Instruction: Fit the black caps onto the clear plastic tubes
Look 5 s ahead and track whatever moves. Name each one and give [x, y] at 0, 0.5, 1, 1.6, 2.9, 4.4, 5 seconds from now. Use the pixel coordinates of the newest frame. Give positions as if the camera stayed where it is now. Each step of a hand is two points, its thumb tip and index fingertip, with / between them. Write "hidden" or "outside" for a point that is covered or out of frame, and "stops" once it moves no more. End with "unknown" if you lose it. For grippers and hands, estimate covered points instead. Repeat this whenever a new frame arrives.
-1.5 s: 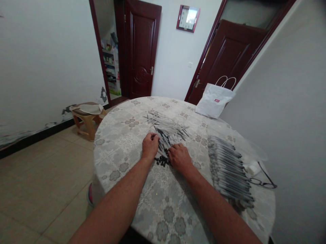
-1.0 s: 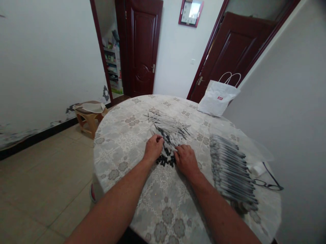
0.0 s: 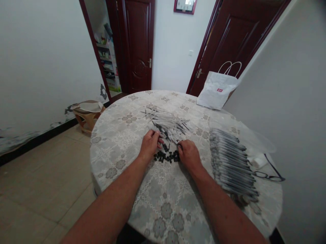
clear plastic pen tube: [157, 135] [157, 134] [158, 134] [158, 132] [167, 140] [166, 137] [166, 138]
thin pen ink refill: [173, 141] [174, 142] [179, 136] [176, 138] hidden hidden hidden
left hand: [161, 132]/[161, 136] [160, 132]/[160, 135] [161, 131]/[159, 134] [158, 129]/[158, 132] [174, 142]/[172, 141] [171, 138]/[170, 138] [172, 139]/[171, 139]
right hand: [181, 146]/[178, 145] [181, 148]/[182, 150] [189, 141]/[187, 142] [189, 141]/[187, 142] [184, 141]/[175, 142] [180, 143]/[179, 142] [178, 145]/[178, 143]

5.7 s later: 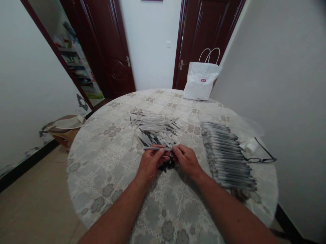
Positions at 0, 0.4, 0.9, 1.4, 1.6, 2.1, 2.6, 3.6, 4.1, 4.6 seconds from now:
clear plastic pen tube: [156, 148] [157, 148] [158, 147] [158, 151] [158, 152] [158, 153] [157, 154] [158, 155] [162, 147] [177, 135]
left hand: [165, 150]/[163, 148] [164, 149]/[163, 148] [164, 148]/[163, 147] [165, 152]/[162, 151] [165, 154]/[163, 152] [165, 154]/[163, 152] [164, 155]/[162, 153] [163, 156]/[162, 154] [150, 150]/[153, 152] [155, 149]/[156, 147]
right hand: [173, 148]/[172, 155] [173, 152]/[172, 153] [173, 152]/[171, 154] [173, 153]/[171, 154] [174, 151]/[172, 159] [172, 153]/[171, 160] [173, 155]/[171, 157] [172, 156]/[173, 165] [175, 152]/[173, 151] [186, 141]/[185, 140]

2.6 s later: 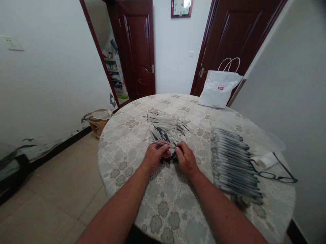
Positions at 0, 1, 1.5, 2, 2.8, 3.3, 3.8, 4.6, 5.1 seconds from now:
clear plastic pen tube: [164, 144] [164, 145] [168, 140] [184, 133] [184, 133] [166, 141] [166, 141] [164, 139] [178, 150]
left hand: [169, 146]/[168, 145] [169, 146]/[168, 146] [158, 139]/[161, 143] [163, 141]/[164, 140] [170, 135]/[170, 134] [152, 133]/[150, 133] [155, 135]/[154, 133] [157, 134]/[155, 132] [167, 140]/[166, 139]
right hand: [177, 148]/[175, 150] [176, 149]/[176, 157] [179, 146]/[177, 145] [192, 140]/[191, 139] [190, 140]/[187, 138] [179, 148]/[175, 144] [176, 149]/[173, 145] [174, 144]/[171, 148] [188, 154]/[187, 154]

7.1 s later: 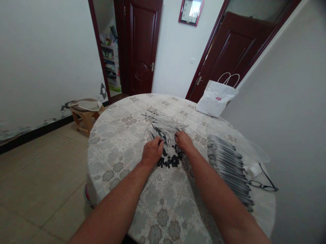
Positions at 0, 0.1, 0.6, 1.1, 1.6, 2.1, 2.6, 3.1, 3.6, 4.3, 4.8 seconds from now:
clear plastic pen tube: hidden hidden hidden [157, 138] [157, 137] [161, 137] [162, 137] [168, 144] [159, 139] [164, 141] [169, 144]
small black pen cap: hidden hidden hidden hidden hidden hidden hidden hidden [189, 152] [184, 148] [182, 150]
left hand: [163, 142]/[163, 143] [163, 143]/[164, 143] [167, 144]/[167, 144] [164, 138]/[162, 139] [162, 136]/[159, 136] [163, 136]/[162, 138] [165, 137]/[164, 139] [175, 150]/[174, 150] [162, 136]/[162, 138] [170, 142]/[168, 141] [173, 146]/[172, 144]
right hand: [176, 137]/[175, 138] [176, 139]/[175, 140] [172, 147]/[171, 146] [191, 147]/[188, 144] [193, 161]/[192, 161] [185, 159]/[185, 160] [186, 159]/[185, 160] [181, 156]/[180, 156] [191, 156]/[188, 153] [186, 153]/[185, 150] [183, 154]/[182, 151]

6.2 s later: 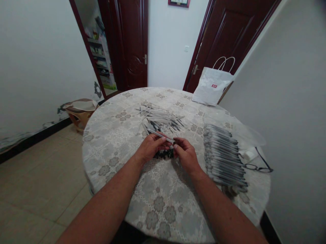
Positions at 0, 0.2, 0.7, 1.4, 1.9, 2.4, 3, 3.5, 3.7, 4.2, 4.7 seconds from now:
clear plastic pen tube: [161, 136] [161, 136] [161, 136] [162, 136] [161, 136] [161, 138] [162, 139] [163, 138] [163, 138] [178, 134] [199, 124]
left hand: [167, 138]/[167, 138] [166, 137]/[165, 137] [166, 138]/[166, 137] [168, 139]/[167, 139] [168, 139]/[166, 138] [168, 140]/[166, 139] [169, 142]/[168, 140] [169, 142]/[168, 140] [169, 142]/[168, 141] [168, 139]/[168, 140] [178, 143]/[181, 139]
right hand: [174, 145]/[174, 140] [176, 143]/[177, 140] [173, 144]/[174, 142] [175, 146]/[173, 144] [175, 145]/[174, 142] [175, 146]/[174, 145] [177, 144]/[175, 151] [176, 145]/[174, 151] [175, 146]/[173, 148] [187, 140]/[183, 138] [200, 136]/[196, 134]

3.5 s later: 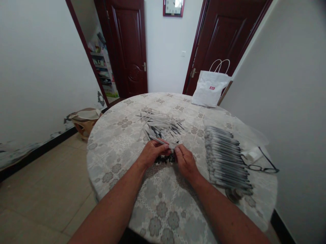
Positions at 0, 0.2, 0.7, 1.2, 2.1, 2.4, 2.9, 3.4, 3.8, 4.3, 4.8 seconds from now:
clear plastic pen tube: [164, 142] [163, 143] [178, 138] [198, 127] [184, 133] [175, 137] [173, 138] [171, 140] stops
left hand: [169, 146]/[168, 145] [170, 146]/[169, 146] [168, 144]/[168, 145] [179, 146]/[181, 142] [171, 135]/[170, 134] [162, 130]/[160, 126] [159, 132]/[159, 128] [162, 135]/[161, 129] [163, 134]/[163, 129] [162, 132]/[163, 128] [164, 131]/[164, 129]
right hand: [177, 149]/[175, 155] [175, 150]/[174, 152] [187, 144]/[183, 142] [199, 139]/[196, 137] [190, 144]/[186, 142] [185, 146]/[181, 147] [185, 147]/[181, 146] [183, 148]/[179, 148] [183, 149]/[179, 148] [183, 148]/[179, 148] [179, 151]/[176, 149]

